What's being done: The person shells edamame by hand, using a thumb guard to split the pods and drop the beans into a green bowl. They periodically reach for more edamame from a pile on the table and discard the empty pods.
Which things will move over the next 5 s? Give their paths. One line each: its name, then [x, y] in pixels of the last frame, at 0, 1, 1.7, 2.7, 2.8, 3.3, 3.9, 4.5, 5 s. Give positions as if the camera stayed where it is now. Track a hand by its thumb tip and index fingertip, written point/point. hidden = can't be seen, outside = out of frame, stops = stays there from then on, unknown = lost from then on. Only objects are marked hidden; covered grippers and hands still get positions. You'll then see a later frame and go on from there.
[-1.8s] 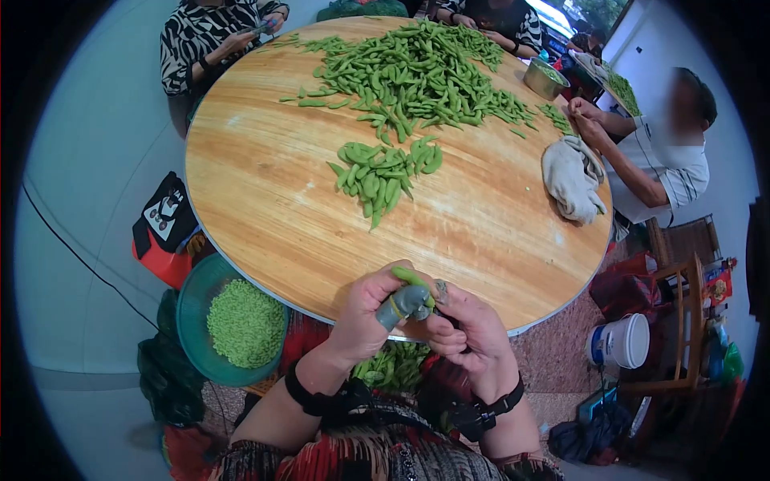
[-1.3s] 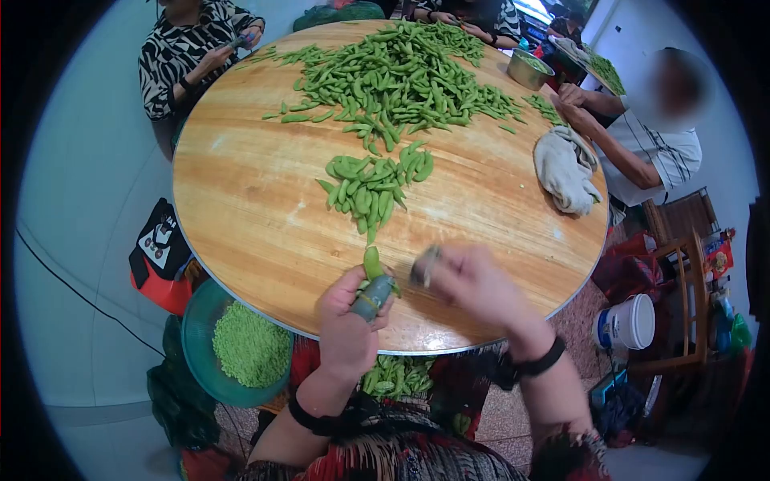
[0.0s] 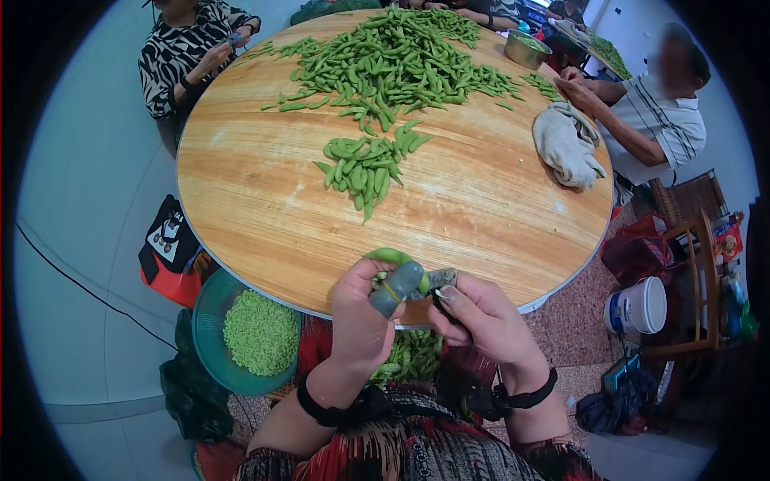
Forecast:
green edamame pod: [395, 259] [408, 259] [433, 265] [410, 334] [407, 326] [408, 322] [388, 278] [380, 274] hidden
left hand: [406, 270]/[406, 261] [411, 287]/[422, 255] [406, 289]/[423, 252] [403, 300]/[409, 296] [405, 300]/[413, 295] [390, 291]/[402, 287] [380, 274]/[379, 269] [354, 264]/[354, 249] [365, 294]/[388, 294]
right hand: [444, 292]/[440, 314] [440, 282]/[428, 292] [433, 270]/[433, 271] [431, 300]/[420, 310] [437, 299]/[426, 312] [422, 312]/[417, 319] [387, 296]/[396, 291] [410, 225]/[420, 217] [400, 328]/[391, 327]

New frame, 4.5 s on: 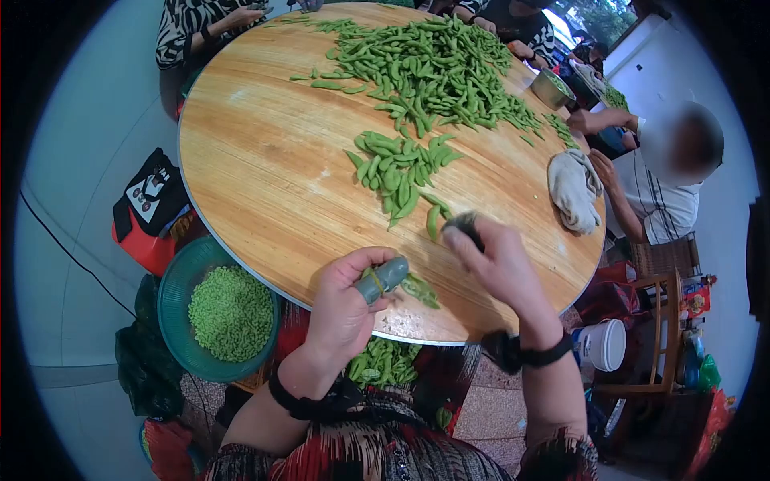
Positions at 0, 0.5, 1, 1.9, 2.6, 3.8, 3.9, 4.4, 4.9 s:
green edamame pod: hidden [453, 347] [422, 325] [379, 258] hidden hidden hidden hidden hidden
green edamame pod: [434, 201] [434, 201] [434, 201] [434, 201] [445, 197] [413, 305] [414, 291] [392, 265] [450, 363]
green edamame pod: hidden [447, 226] [447, 226] [447, 226] [447, 226] [447, 226] [447, 226] [449, 236] [451, 245]
left hand: [393, 274]/[394, 258] [405, 308]/[430, 311] [407, 317]/[411, 299] [343, 253]/[370, 245] [202, 290]/[187, 266] [397, 284]/[408, 268] [402, 266]/[413, 265] [386, 258]/[404, 245] [402, 373]/[460, 343]
right hand: [450, 244]/[456, 237] [439, 346]/[427, 344] [421, 328]/[436, 327] [366, 273]/[365, 265] [453, 203]/[467, 201] [426, 299]/[420, 318] [423, 297]/[418, 314] [458, 242]/[460, 234] [464, 253]/[470, 247]

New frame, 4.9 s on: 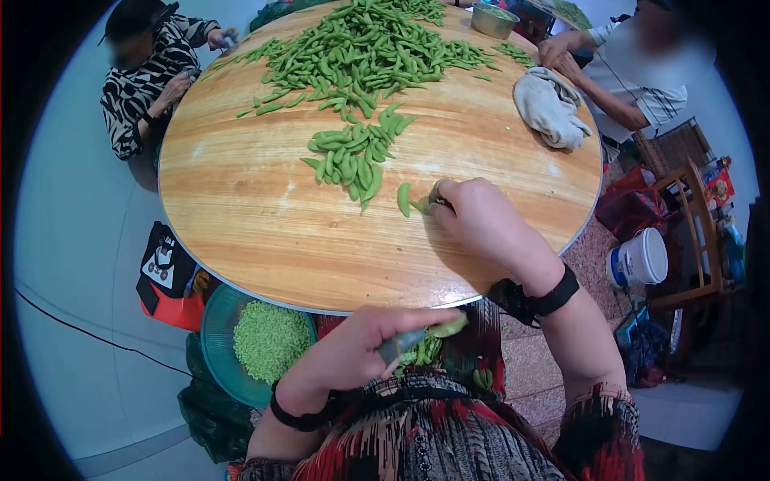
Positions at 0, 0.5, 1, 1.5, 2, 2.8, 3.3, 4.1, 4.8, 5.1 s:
green edamame pod: [422, 207] [414, 232] [403, 266] [392, 254] hidden hidden hidden hidden hidden hidden
green edamame pod: [403, 198] [403, 198] [403, 198] [403, 198] [392, 215] [392, 253] [389, 251] [404, 238] [424, 282] [431, 299]
left hand: [402, 348]/[450, 302] [391, 262]/[397, 237] [379, 263]/[389, 254] [388, 267]/[386, 246] [386, 261]/[380, 228] [392, 263]/[393, 257] [391, 254]/[389, 251] [416, 251]/[408, 221] [397, 289]/[405, 273] [401, 308]/[426, 282]
right hand: [437, 211]/[444, 202] [414, 248]/[421, 268] [417, 267]/[420, 291] [408, 253]/[416, 278] [401, 219]/[405, 226] [414, 264]/[411, 288] [418, 265]/[412, 282] [432, 241]/[432, 258] [410, 273]/[428, 268] [387, 180]/[396, 173]

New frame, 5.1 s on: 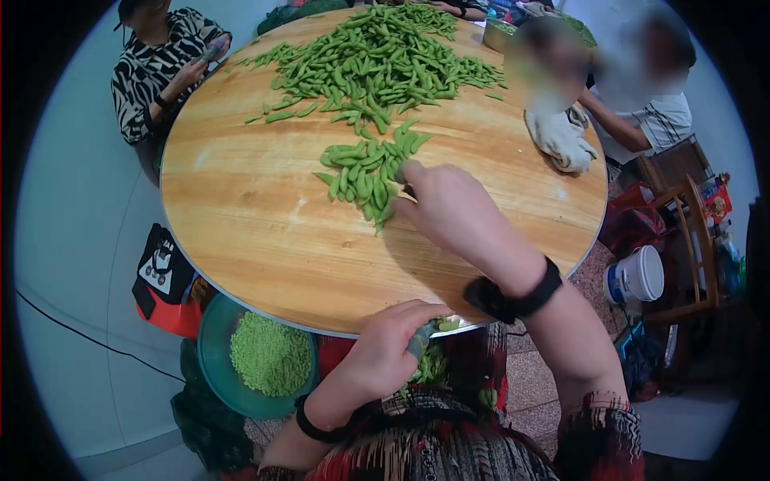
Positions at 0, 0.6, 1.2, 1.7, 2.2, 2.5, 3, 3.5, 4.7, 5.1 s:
green edamame pod: hidden [429, 284] [442, 293] [423, 261] [450, 339] hidden hidden hidden hidden hidden
green edamame pod: hidden hidden hidden hidden [404, 185] [442, 275] [429, 286] [411, 241] [426, 255] [414, 294]
left hand: [417, 333]/[443, 308] [407, 266]/[415, 248] [428, 273]/[437, 278] [422, 270]/[424, 249] [432, 309]/[454, 290] [420, 263]/[436, 243] [405, 271]/[404, 258] [423, 260]/[410, 234] [410, 267]/[414, 249] [402, 292]/[402, 272]
right hand: [407, 203]/[415, 197] [435, 268]/[442, 288] [458, 284]/[464, 309] [445, 264]/[443, 286] [415, 195]/[428, 196] [458, 281]/[462, 299] [449, 293]/[452, 313] [439, 257]/[441, 269] [433, 235]/[430, 244] [419, 270]/[422, 271]

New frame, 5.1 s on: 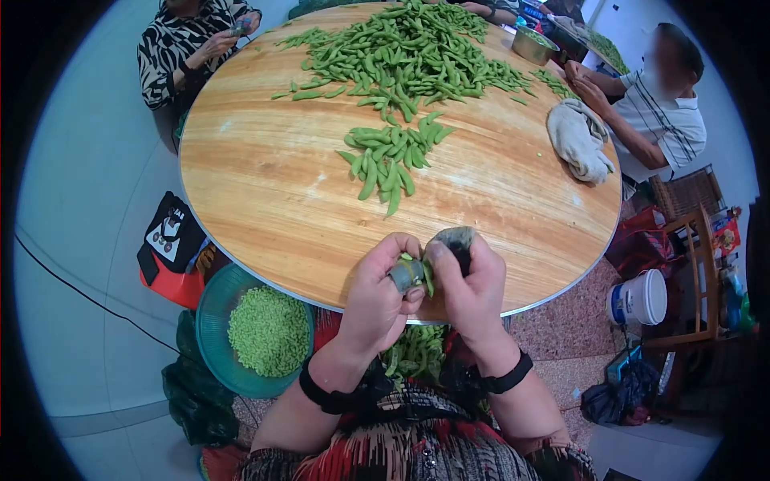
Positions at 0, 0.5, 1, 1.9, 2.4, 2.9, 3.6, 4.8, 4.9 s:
green edamame pod: hidden hidden hidden hidden hidden hidden [475, 271] [448, 261] [440, 267]
left hand: [415, 272]/[418, 250] [261, 302]/[259, 283] [256, 320]/[257, 315] [258, 306]/[259, 296] [243, 325]/[240, 322] [209, 321]/[214, 317] [461, 249]/[468, 254] [434, 285]/[446, 231] [429, 290]/[441, 231]
right hand: [435, 249]/[437, 252] [369, 309]/[373, 296] [418, 185]/[424, 178] [455, 253]/[453, 248] [447, 250]/[446, 253] [434, 259]/[428, 256] [498, 291]/[499, 313] [456, 263]/[454, 262] [453, 271]/[451, 269]

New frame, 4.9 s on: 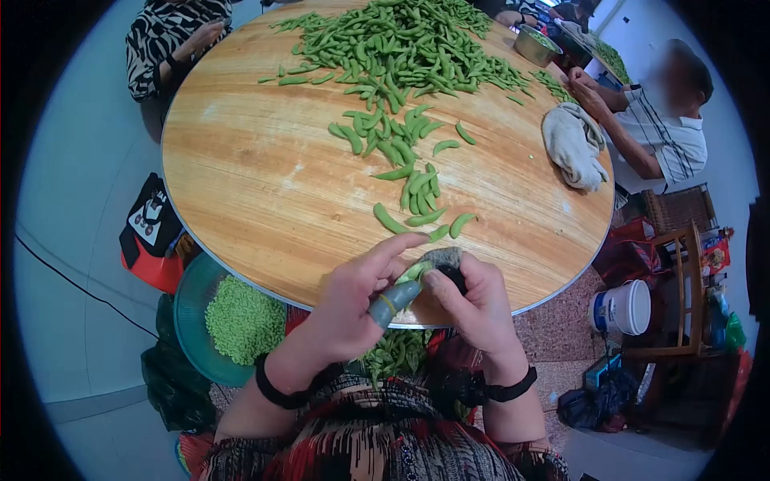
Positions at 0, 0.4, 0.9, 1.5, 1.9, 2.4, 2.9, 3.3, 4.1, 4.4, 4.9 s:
green edamame pod: [436, 234] [436, 234] [436, 234] [402, 252] [413, 275] hidden hidden hidden hidden hidden hidden
green edamame pod: [461, 224] [461, 224] [461, 224] [461, 224] [461, 224] [461, 216] [450, 264] [416, 274] [428, 256] [441, 317] hidden
green edamame pod: [425, 218] [425, 218] [425, 218] [425, 218] [425, 218] [425, 218] [425, 218] [425, 218] [425, 218] [425, 218] [437, 332]
left hand: [399, 295]/[416, 233] [413, 326]/[422, 304] [364, 288]/[368, 266] [407, 282]/[413, 263] [418, 295]/[420, 293] [389, 316]/[429, 295] [425, 284]/[432, 247] [404, 273]/[405, 262] [419, 279]/[418, 251] [386, 268]/[399, 243] [413, 322]/[431, 304]
right hand: [426, 278]/[424, 274] [423, 294]/[406, 283] [455, 252]/[464, 244] [439, 291]/[425, 301] [439, 294]/[424, 305] [466, 234]/[479, 230] [469, 274]/[458, 269] [448, 291]/[428, 305] [443, 278]/[435, 299] [456, 250]/[457, 243] [445, 309]/[452, 297]

